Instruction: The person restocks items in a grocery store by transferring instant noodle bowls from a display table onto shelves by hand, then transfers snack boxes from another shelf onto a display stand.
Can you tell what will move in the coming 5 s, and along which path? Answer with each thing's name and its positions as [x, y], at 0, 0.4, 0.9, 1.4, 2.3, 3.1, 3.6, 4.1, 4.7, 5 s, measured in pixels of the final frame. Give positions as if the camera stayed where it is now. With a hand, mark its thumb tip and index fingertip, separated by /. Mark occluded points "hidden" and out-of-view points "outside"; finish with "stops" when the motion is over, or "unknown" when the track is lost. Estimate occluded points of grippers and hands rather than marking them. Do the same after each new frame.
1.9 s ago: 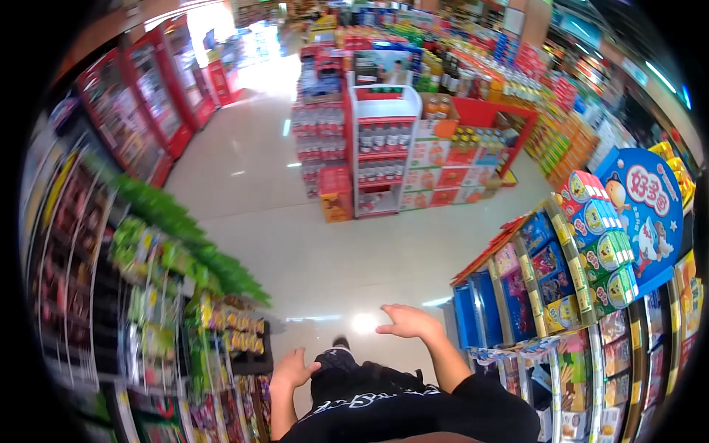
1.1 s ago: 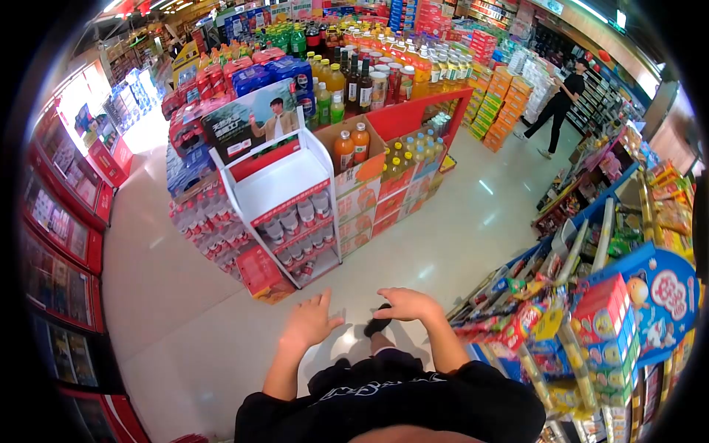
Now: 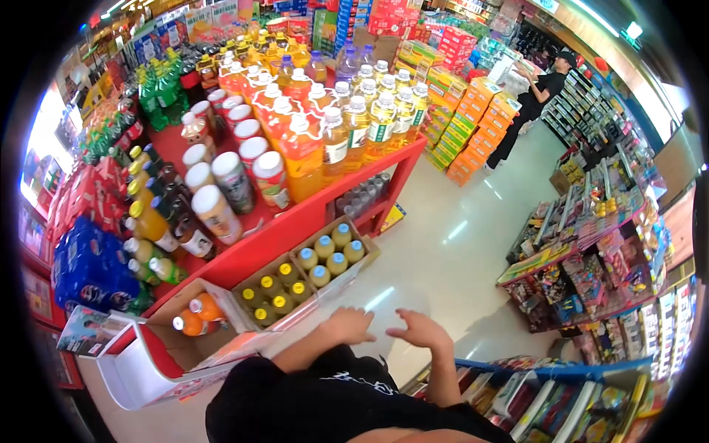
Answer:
red instant noodle bowl: hidden [298, 24] [298, 24] [298, 24] [298, 24] [298, 24] [298, 23] [358, 31] [449, 69] [477, 96]
left hand: [374, 341]/[369, 320] [448, 242]/[442, 225] [496, 170]/[482, 160] [460, 117]/[448, 111] [402, 65]/[390, 65] [326, 32]/[314, 40] [306, 18]/[296, 22] [373, 28]/[364, 36] [462, 66]/[460, 75] [488, 89]/[487, 102]
right hand: [386, 332]/[398, 311] [452, 250]/[456, 244] [498, 166]/[500, 161] [470, 120]/[465, 117] [404, 60]/[397, 59] [333, 25]/[324, 28] [312, 15]/[300, 18] [366, 24]/[350, 22] [446, 59]/[451, 66] [470, 85]/[480, 97]

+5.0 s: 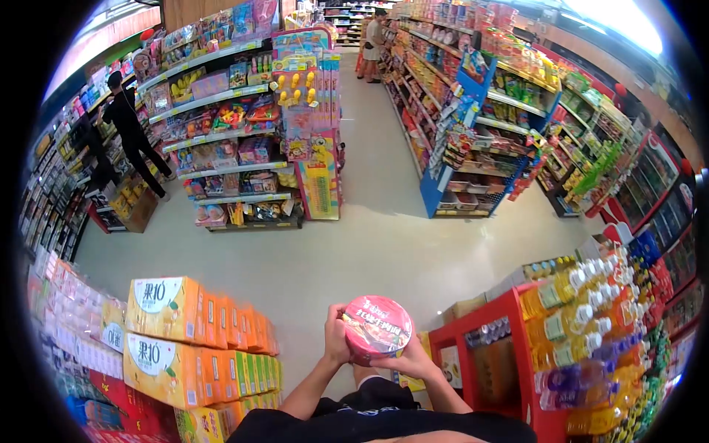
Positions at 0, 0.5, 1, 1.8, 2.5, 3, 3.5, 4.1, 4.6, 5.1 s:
red instant noodle bowl: [377, 328] [390, 171] [399, 110] [414, 65] [413, 52] [431, 52] [442, 59] [445, 61] [439, 54] hidden
left hand: [336, 322]/[350, 308] [391, 204]/[378, 186] [398, 123]/[391, 117] [412, 72]/[408, 70] [408, 56]/[409, 53] [425, 57]/[429, 52] [438, 63]/[444, 60] [440, 64]/[445, 63] [420, 69]/[425, 72] [414, 90]/[419, 97]
right hand: [371, 362]/[389, 314] [397, 186]/[401, 158] [398, 114]/[410, 106] [414, 71]/[421, 68] [409, 57]/[420, 55] [428, 57]/[437, 56] [437, 62]/[447, 64] [431, 61]/[435, 64] [416, 70]/[418, 73] [408, 85]/[407, 90]

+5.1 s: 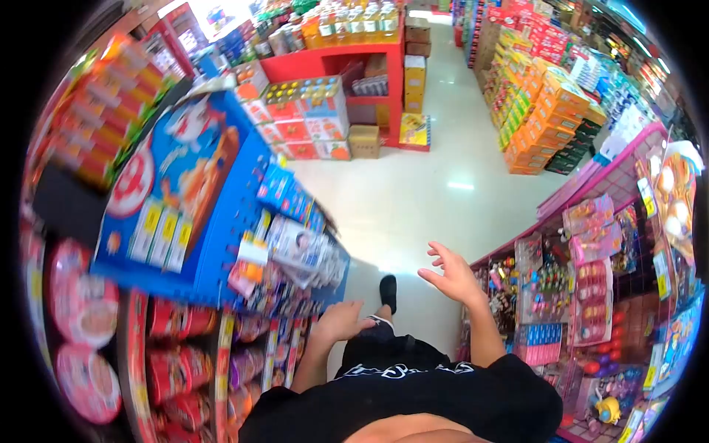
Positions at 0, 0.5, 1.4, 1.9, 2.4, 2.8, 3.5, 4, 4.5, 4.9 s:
red instant noodle bowl: hidden hidden outside outside outside outside outside outside outside [452, 11]
left hand: [373, 321]/[361, 304] [431, 118]/[424, 105] [445, 51]/[442, 50] [457, 23]/[456, 24] [456, 20]/[451, 24] [446, 14]/[441, 18] outside outside outside [461, 10]/[451, 8]
right hand: [422, 272]/[432, 244] [439, 150]/[452, 139] [456, 65]/[457, 64] [465, 43]/[468, 45] [470, 29]/[471, 31] [456, 22]/[454, 23] [426, 1]/outside outside outside [454, 4]/[446, 3]

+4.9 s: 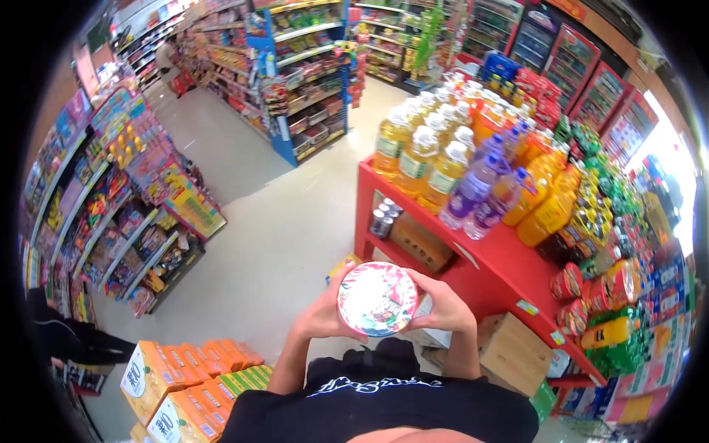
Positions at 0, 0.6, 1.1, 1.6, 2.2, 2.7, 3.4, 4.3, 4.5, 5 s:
red instant noodle bowl: [377, 299] [263, 176] [221, 137] [206, 94] [198, 77] [194, 70] [216, 46] [233, 39] stops
left hand: [367, 343]/[354, 261] [266, 192]/[238, 165] [220, 143]/[211, 144] [203, 98]/[196, 94] [198, 82]/[194, 81] [191, 72]/[188, 74] [210, 49]/[210, 43] [228, 40]/[233, 36] stops
right hand: [402, 333]/[396, 271] [277, 186]/[271, 148] [227, 131]/[224, 116] [207, 92]/[210, 83] [203, 72]/[201, 67] [195, 69]/[199, 64] [216, 48]/[220, 43] [225, 41]/[231, 40] [223, 42]/[228, 40] [216, 50]/[220, 50]

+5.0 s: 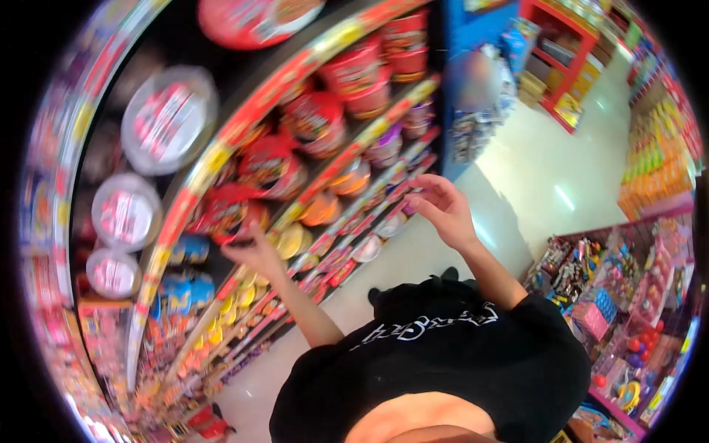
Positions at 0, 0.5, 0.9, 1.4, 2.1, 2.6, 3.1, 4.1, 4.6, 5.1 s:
left hand: [252, 222]/[225, 233] [511, 133]/[507, 118] [586, 109]/[577, 96] [615, 97]/[608, 91] [630, 81]/[623, 77] [643, 67]/[640, 65] [640, 59]/[634, 55] [611, 15]/[605, 9] outside unknown
right hand: [415, 202]/[415, 180] [572, 164]/[571, 154] [615, 135]/[619, 132] [627, 113]/[629, 115] [643, 89]/[643, 91] [648, 85]/[649, 88] [650, 68]/[649, 68] [619, 18]/[617, 14] outside unknown

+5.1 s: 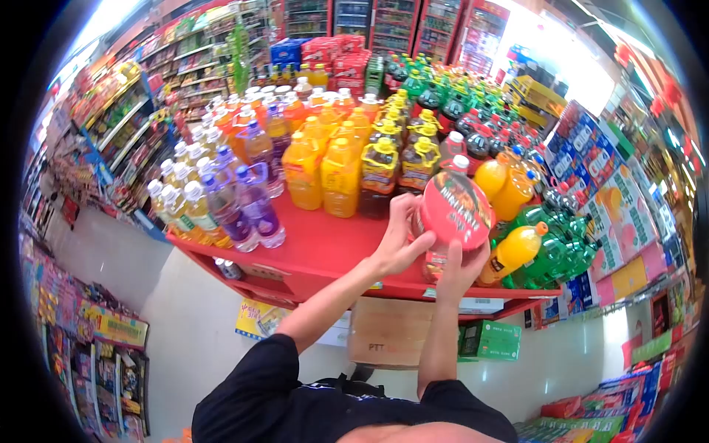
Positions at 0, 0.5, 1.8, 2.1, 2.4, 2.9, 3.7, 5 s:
red instant noodle bowl: [455, 212] [161, 331] [77, 255] [68, 234] [71, 223] [60, 208] [61, 189] [79, 159]
left hand: [433, 237]/[421, 201] [134, 351]/[140, 312] [75, 261]/[77, 260] [65, 239]/[66, 237] [67, 226]/[67, 226] [59, 209]/[58, 211] [57, 192]/[57, 189] [75, 162]/[78, 156]
right hand: [455, 241]/[479, 230] [152, 359]/[160, 322] [70, 248]/[73, 244] [63, 229]/[66, 224] [67, 218]/[70, 216] [58, 204]/[60, 201] [60, 188]/[62, 184] [73, 161]/[77, 158]

